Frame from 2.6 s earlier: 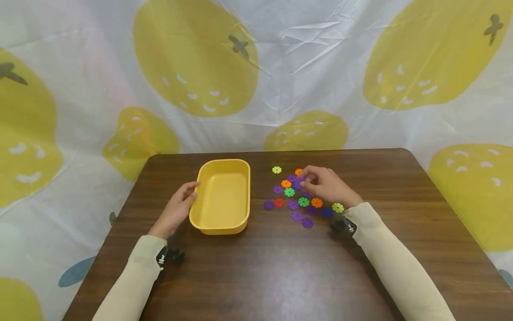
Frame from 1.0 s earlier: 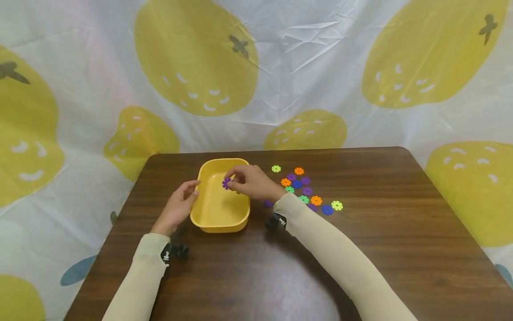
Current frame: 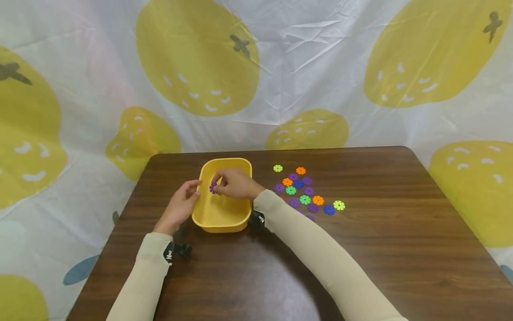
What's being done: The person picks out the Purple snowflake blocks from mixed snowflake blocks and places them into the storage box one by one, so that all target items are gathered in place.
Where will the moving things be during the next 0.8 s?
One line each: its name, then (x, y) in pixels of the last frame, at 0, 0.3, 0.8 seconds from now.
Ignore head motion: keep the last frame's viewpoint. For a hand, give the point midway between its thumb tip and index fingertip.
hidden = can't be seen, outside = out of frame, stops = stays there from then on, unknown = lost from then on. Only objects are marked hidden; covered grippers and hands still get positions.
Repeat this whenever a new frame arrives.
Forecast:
purple snowflake block: (214, 187) (212, 202) (212, 202)

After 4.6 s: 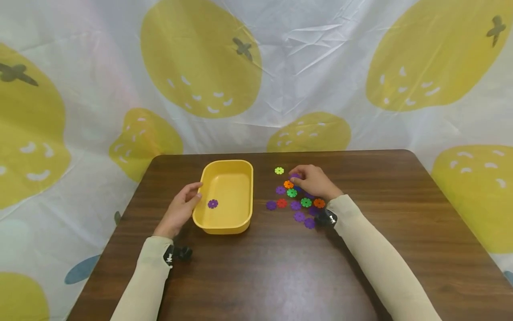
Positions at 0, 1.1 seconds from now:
purple snowflake block: (296, 176) (264, 168)
right hand: (291, 176) (260, 170)

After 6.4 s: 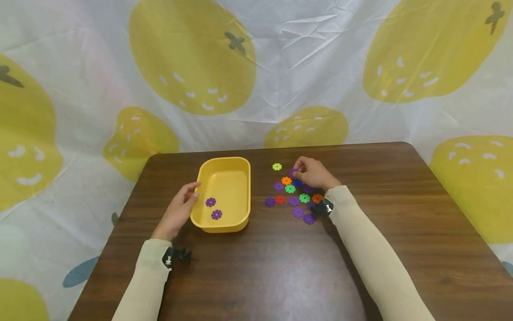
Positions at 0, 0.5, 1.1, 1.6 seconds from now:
purple snowflake block: (294, 172) (289, 172) (270, 169) (249, 170)
right hand: (295, 172) (288, 171) (271, 167) (251, 169)

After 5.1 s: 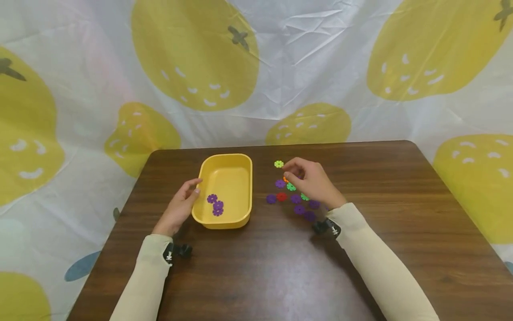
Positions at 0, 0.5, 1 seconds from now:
right hand: (284, 172) (305, 174) (310, 181)

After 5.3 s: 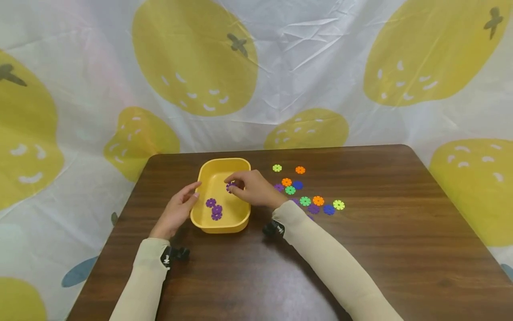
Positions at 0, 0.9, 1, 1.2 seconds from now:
purple snowflake block: (231, 186) (223, 212) stops

